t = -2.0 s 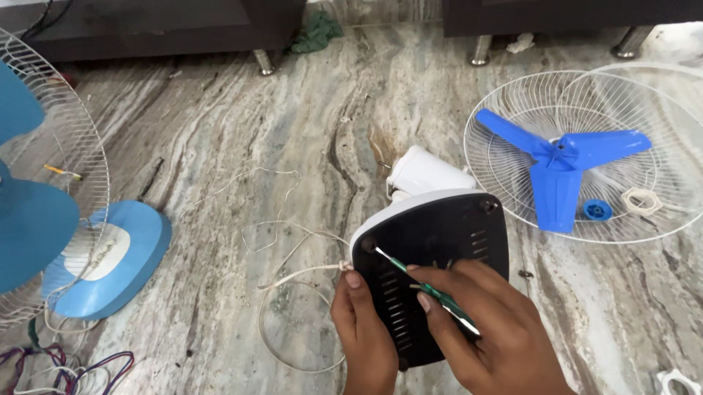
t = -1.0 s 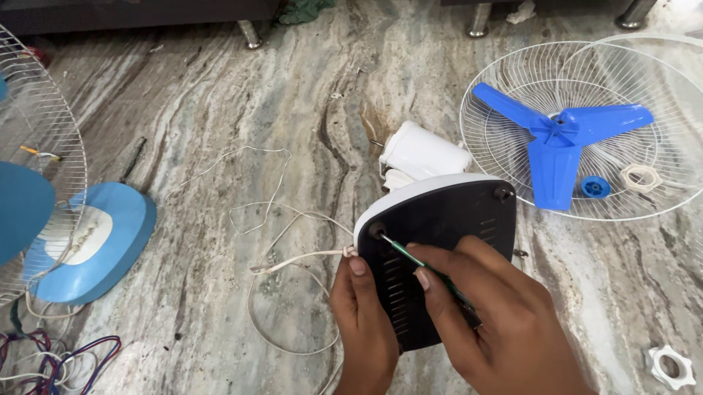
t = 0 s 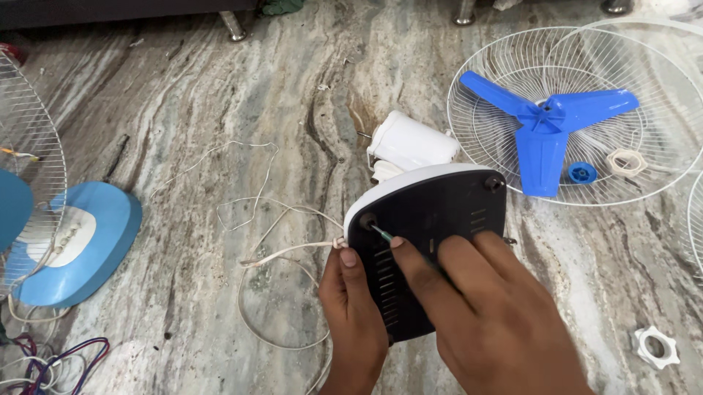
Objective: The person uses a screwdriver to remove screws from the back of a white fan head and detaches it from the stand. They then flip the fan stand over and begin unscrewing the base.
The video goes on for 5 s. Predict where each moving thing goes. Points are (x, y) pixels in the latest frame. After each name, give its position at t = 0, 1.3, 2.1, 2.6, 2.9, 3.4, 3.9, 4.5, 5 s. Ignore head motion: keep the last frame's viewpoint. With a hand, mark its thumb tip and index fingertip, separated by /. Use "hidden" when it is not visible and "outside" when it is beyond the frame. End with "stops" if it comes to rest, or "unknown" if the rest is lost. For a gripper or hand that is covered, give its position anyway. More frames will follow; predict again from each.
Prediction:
green screwdriver: (393, 240) (417, 265) (390, 245) (411, 271) (416, 271) (407, 256) (417, 264) (406, 258) (421, 267)
right hand: (434, 296)/(405, 243) (418, 285)/(422, 252) (425, 295)/(406, 250) (415, 293)/(412, 251) (410, 287)/(412, 248) (412, 283)/(411, 242) (416, 284)/(422, 253) (423, 293)/(416, 248) (416, 290)/(424, 261)

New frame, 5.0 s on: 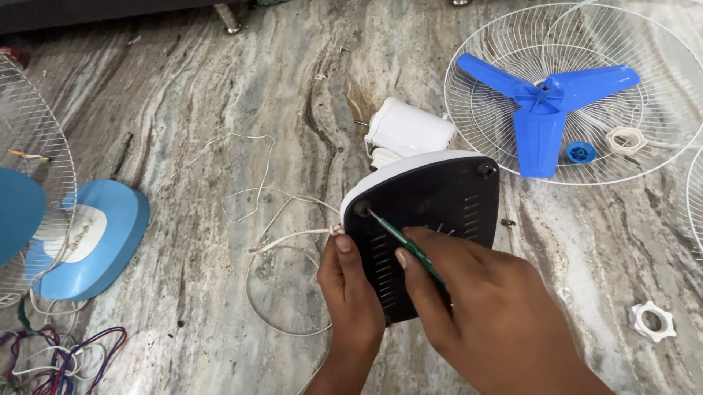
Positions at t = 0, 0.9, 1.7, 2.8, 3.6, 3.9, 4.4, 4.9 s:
green screwdriver: (411, 247) (397, 238) (397, 235) (412, 247) (415, 247) (415, 246) (414, 247) (385, 227)
right hand: (406, 269)/(414, 241) (404, 263)/(399, 230) (409, 257)/(409, 236) (406, 266)/(410, 234) (410, 265)/(415, 236) (407, 259)/(411, 232) (409, 262)/(412, 236) (424, 274)/(399, 231)

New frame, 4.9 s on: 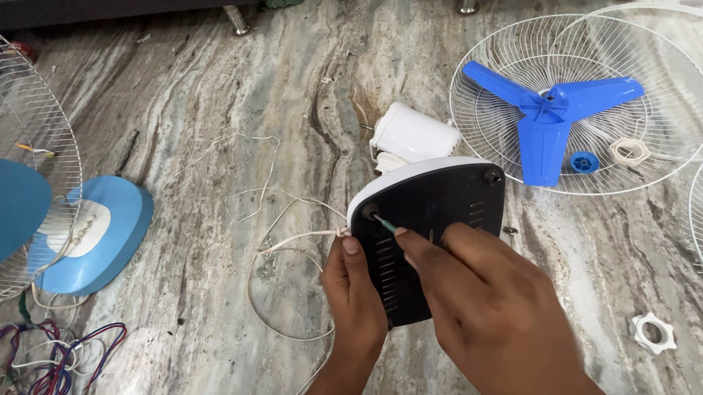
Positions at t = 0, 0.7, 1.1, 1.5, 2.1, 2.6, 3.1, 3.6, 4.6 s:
green screwdriver: (392, 229) (405, 234) (394, 229) (396, 228) (402, 236) (398, 229) (400, 232) (414, 251) (419, 241)
right hand: (429, 278)/(406, 234) (419, 259)/(419, 232) (416, 267)/(409, 231) (418, 268)/(413, 236) (413, 259)/(420, 243) (426, 266)/(409, 235) (418, 259)/(416, 234) (405, 266)/(412, 227) (433, 261)/(425, 227)

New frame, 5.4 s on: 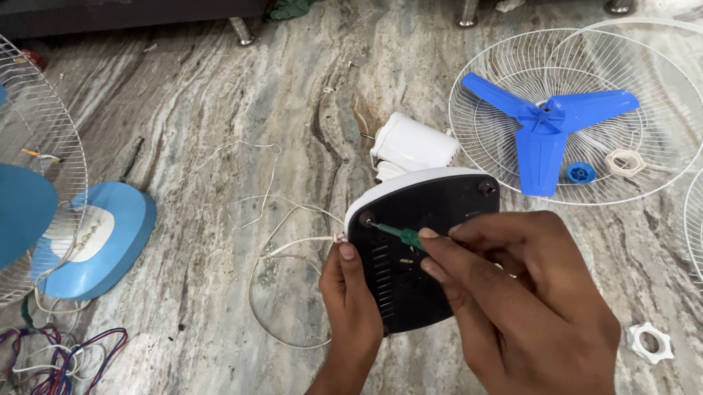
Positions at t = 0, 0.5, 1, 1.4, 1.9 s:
left hand: (345, 244)/(378, 251) (343, 241)/(377, 247) (345, 241)/(378, 247) (346, 243)/(381, 248) (347, 238)/(379, 237)
right hand: (433, 266)/(430, 236) (440, 271)/(427, 250) (428, 271)/(425, 226) (431, 267)/(427, 223) (423, 276)/(429, 237)

